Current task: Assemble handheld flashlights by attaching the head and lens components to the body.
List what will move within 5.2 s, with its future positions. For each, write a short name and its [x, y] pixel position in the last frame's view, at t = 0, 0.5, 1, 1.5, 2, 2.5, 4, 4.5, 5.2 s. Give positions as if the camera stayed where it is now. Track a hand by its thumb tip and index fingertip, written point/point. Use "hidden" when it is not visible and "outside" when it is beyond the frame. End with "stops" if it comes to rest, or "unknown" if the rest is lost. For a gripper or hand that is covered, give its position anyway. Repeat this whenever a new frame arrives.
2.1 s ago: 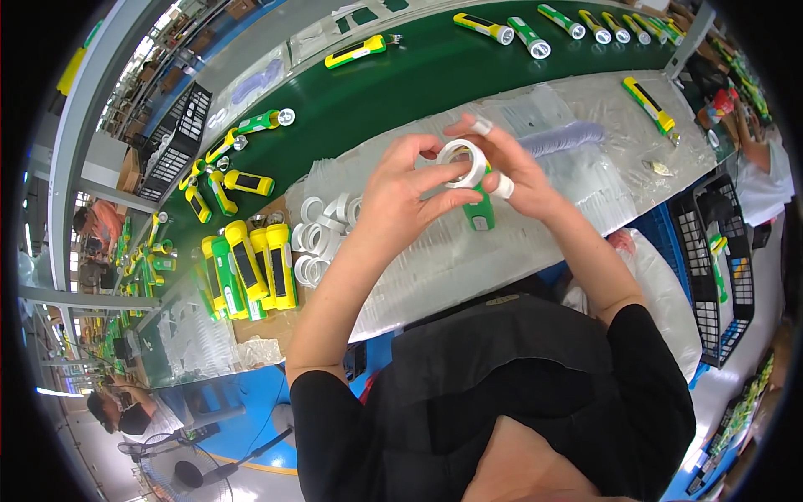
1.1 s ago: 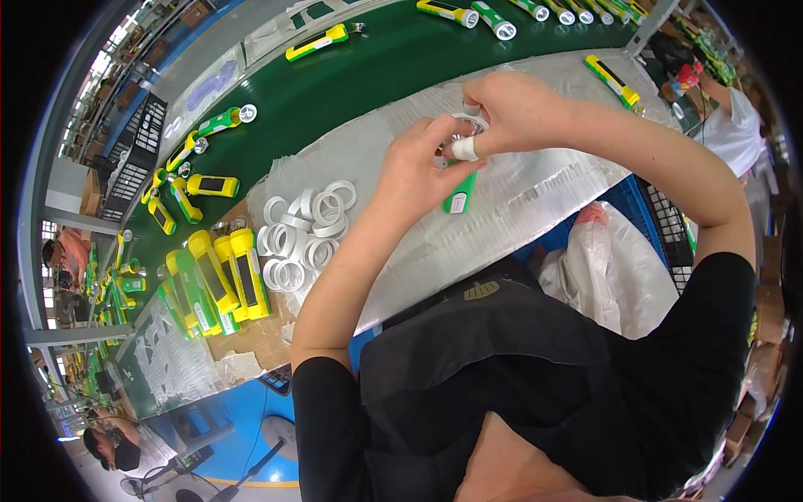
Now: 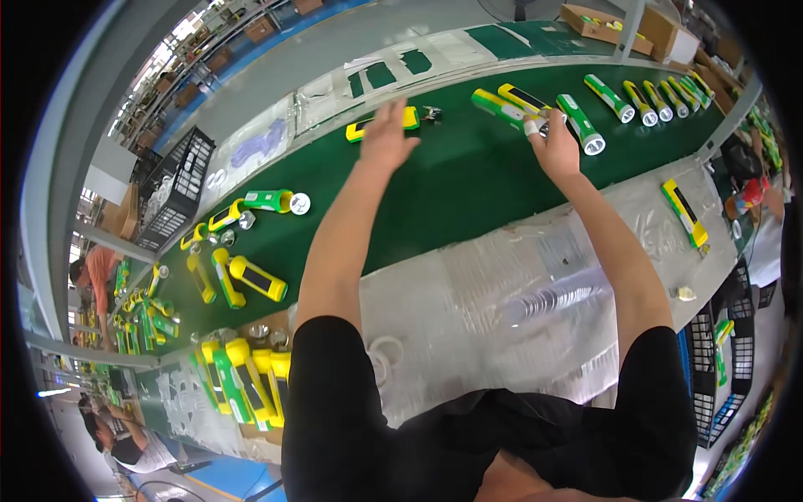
green and yellow flashlight: [504, 110] [529, 141] stops
green and yellow flashlight: [383, 124] [447, 162] [497, 456] [499, 461] [545, 445] [501, 455] [486, 403] [503, 404] [497, 390]
white plastic ring: [536, 127] [552, 159] stops
white plastic ring: hidden hidden hidden hidden hidden hidden [475, 361] [527, 354] [520, 354]
clear plastic lens: hidden hidden hidden hidden [498, 318] [488, 440] [475, 393] [525, 385] [517, 380]
left hand: [418, 141]/[404, 100] [447, 186]/[432, 156] [495, 362]/[508, 326] [512, 457]/[536, 399] [507, 321]/[499, 287] [481, 425]/[501, 395] [483, 404]/[482, 380] [526, 396]/[525, 375] [521, 389]/[520, 373]
right hand: [526, 122]/[543, 116] [458, 182]/[473, 168] [496, 437]/[467, 391] [482, 423]/[471, 392] [560, 397]/[532, 362] [489, 421]/[473, 395] [497, 399]/[484, 331] [545, 381]/[532, 359] [508, 382]/[526, 344]

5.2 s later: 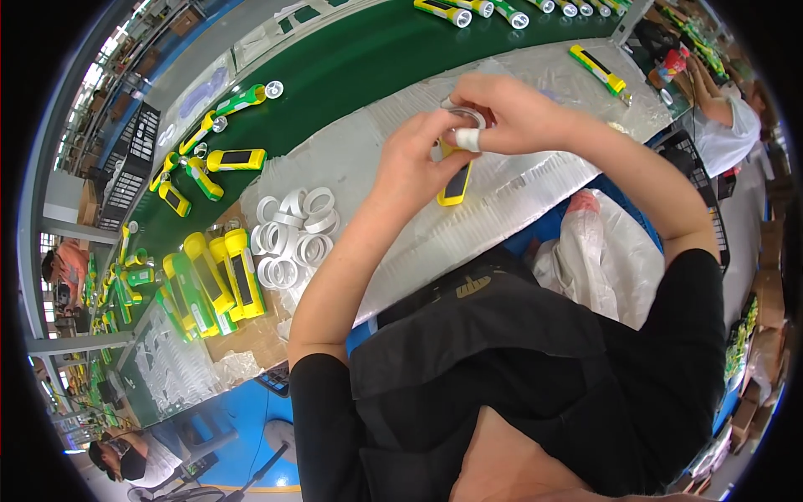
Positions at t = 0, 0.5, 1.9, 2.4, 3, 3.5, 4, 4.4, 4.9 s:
green and yellow flashlight: [455, 173] [450, 175] [404, 16] stops
green and yellow flashlight: [597, 69] [597, 69] [411, 158] [436, 250] [469, 214] [477, 209] [437, 239] [420, 199] [414, 194]
white plastic ring: [463, 127] [422, 142] [414, 22] stops
clear plastic lens: [463, 127] [414, 149] [413, 17] hidden hidden hidden hidden hidden hidden
clear plastic lens: hidden hidden hidden hidden hidden [415, 137] [399, 208] [383, 169] [393, 170]
left hand: [474, 156]/[465, 128] [432, 140]/[423, 128] [413, 197]/[395, 172] [386, 194]/[387, 157] [450, 158]/[445, 128] [429, 153]/[414, 126] [394, 208]/[409, 179] [361, 190]/[364, 159] [328, 180]/[326, 150]
right hand: [459, 144]/[463, 111] [415, 208]/[413, 195] [439, 146]/[431, 126] [415, 248]/[382, 228] [462, 170]/[440, 159] [470, 166]/[448, 155] [395, 209]/[378, 200] [383, 181]/[369, 169] [388, 178]/[373, 158]

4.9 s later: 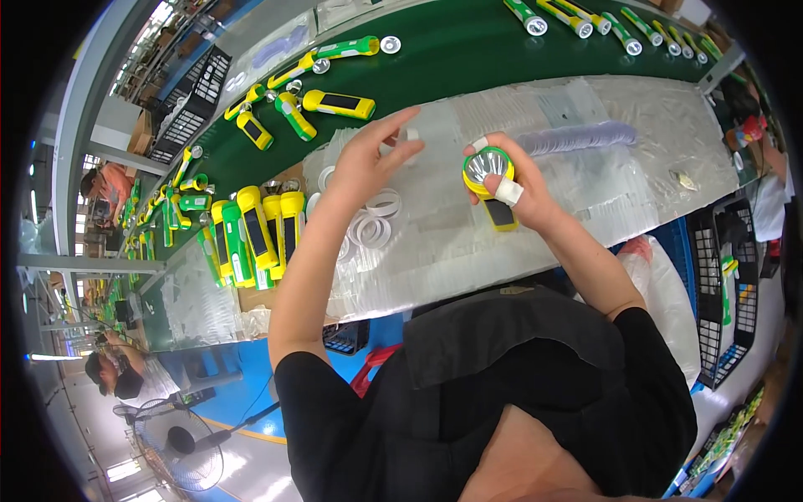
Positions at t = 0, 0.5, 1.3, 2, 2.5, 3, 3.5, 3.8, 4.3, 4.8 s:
green and yellow flashlight: [493, 191] [501, 192] [511, 195] [514, 218] [498, 223] [504, 225] [507, 236] [500, 222] [497, 180] [498, 181]
white plastic ring: [401, 141] [417, 169] [408, 167] [408, 167] [408, 167] [408, 167] [408, 167] [408, 167] [415, 152] [480, 147]
clear plastic lens: [487, 167] [488, 164] hidden hidden hidden hidden [495, 208] [490, 195] [496, 156] hidden
left hand: [414, 158]/[417, 128] [448, 172]/[443, 140] [467, 193]/[468, 178] [458, 197]/[461, 183] [445, 214]/[465, 193] [465, 213]/[476, 194] [478, 214]/[502, 177] [470, 198]/[489, 163] [426, 170]/[421, 147] [492, 187]/[485, 149]
right hand: [483, 175]/[468, 149] [483, 181]/[473, 141] [474, 201]/[483, 157] [472, 196]/[477, 168] [485, 191]/[468, 170] [485, 203]/[474, 173] [495, 224]/[472, 185] [484, 204]/[466, 168] [487, 167]/[483, 138] [489, 166]/[487, 117]

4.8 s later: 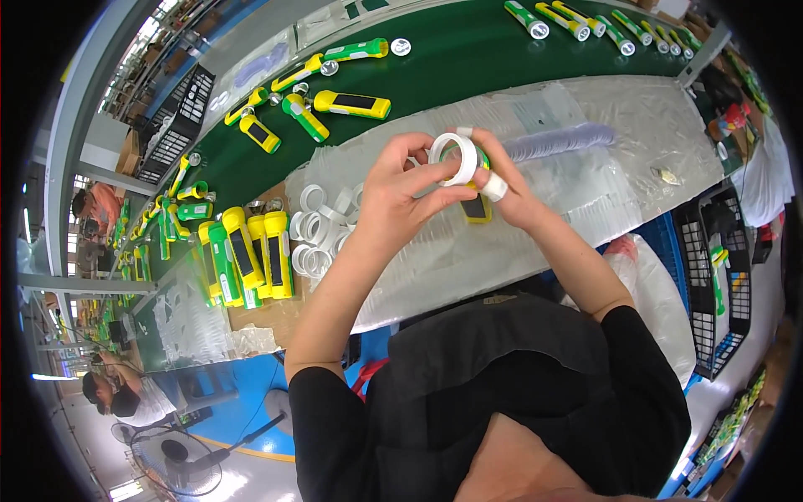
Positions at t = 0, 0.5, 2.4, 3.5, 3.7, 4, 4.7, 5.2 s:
green and yellow flashlight: [473, 191] [486, 193] [473, 204] [473, 212] [473, 210] [473, 197] [496, 19] [496, 27]
green and yellow flashlight: [356, 50] [356, 50] [356, 50] [356, 50] [356, 50] [356, 50] [354, 39] [396, 36]
white plastic ring: [453, 159] [505, 148] [488, 151] [488, 157] [491, 153] [494, 167] [519, 34] [508, 38]
left hand: [467, 197]/[458, 161] [510, 187]/[503, 152] [500, 180]/[490, 150] [504, 184]/[495, 156] [506, 188]/[499, 163] [498, 194]/[462, 129] [404, 57]/[415, 20] [433, 57]/[390, 16]
right hand: [464, 177]/[460, 129] [524, 170]/[507, 131] [488, 167]/[500, 127] [485, 167]/[508, 132] [487, 170]/[502, 130] [498, 180]/[495, 140] [513, 30]/[528, 25] [416, 72]/[420, 33]

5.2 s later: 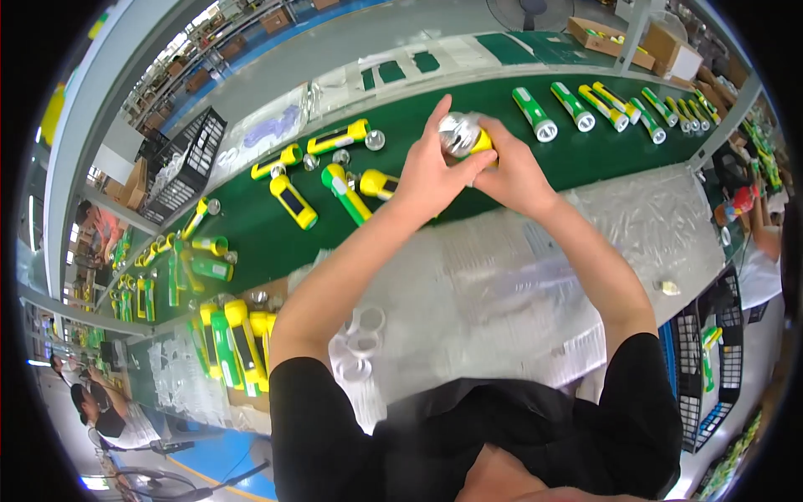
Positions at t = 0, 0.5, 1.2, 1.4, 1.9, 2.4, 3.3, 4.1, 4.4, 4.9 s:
green and yellow flashlight: [467, 146] [486, 373] [526, 392] [540, 397] [492, 419] [439, 423] [457, 371] [453, 383] [448, 397] [437, 414]
white plastic ring: hidden [367, 315] [367, 315] [367, 315] [367, 315] [367, 315] [398, 293] [372, 336] stops
clear plastic lens: hidden hidden hidden [500, 271] [487, 358] [476, 347] [457, 326] hidden hidden hidden
left hand: [487, 160]/[442, 99] [447, 304]/[455, 287] [518, 302]/[514, 267] [510, 284]/[505, 248] [474, 361]/[492, 332] [432, 378]/[455, 351] [400, 297]/[391, 292] [441, 360]/[443, 355] [428, 358]/[429, 359] [426, 370]/[424, 371]
right hand: [464, 171]/[472, 124] [458, 360]/[475, 305] [534, 325]/[515, 309] [552, 328]/[529, 309] [491, 367]/[475, 337] [437, 372]/[422, 345] [445, 347]/[443, 299] [437, 373]/[453, 318] [434, 373]/[438, 328] [439, 374]/[427, 334]

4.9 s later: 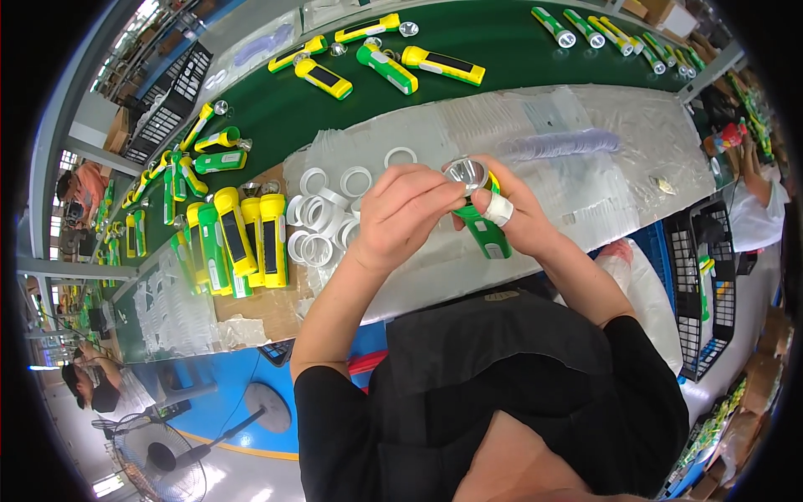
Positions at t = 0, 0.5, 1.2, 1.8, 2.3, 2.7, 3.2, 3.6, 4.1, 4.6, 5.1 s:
green and yellow flashlight: [482, 218] [488, 225] [488, 206] [479, 191] [511, 186] [525, 197] [521, 192] [520, 185] [526, 173] [538, 154] [547, 200]
white plastic ring: [400, 161] [400, 161] [400, 161] [441, 130] [418, 159] stops
left hand: [455, 201]/[457, 187] [472, 221]/[490, 190] [462, 185]/[456, 144] [453, 153]/[444, 134] [430, 164]/[421, 141] [458, 198]/[446, 173] [374, 278]/[376, 262] [301, 334]/[310, 323] [283, 367]/[293, 355] [297, 363]/[307, 353] [340, 348]/[343, 343]
right hand: [472, 192]/[451, 168] [469, 223]/[455, 194] [480, 198]/[463, 168] [467, 188]/[461, 152] [467, 201]/[480, 155] [486, 206]/[490, 165] [488, 202]/[495, 162] [494, 192]/[500, 152] [499, 184]/[502, 141] [505, 165]/[514, 125] [514, 198]/[525, 156]

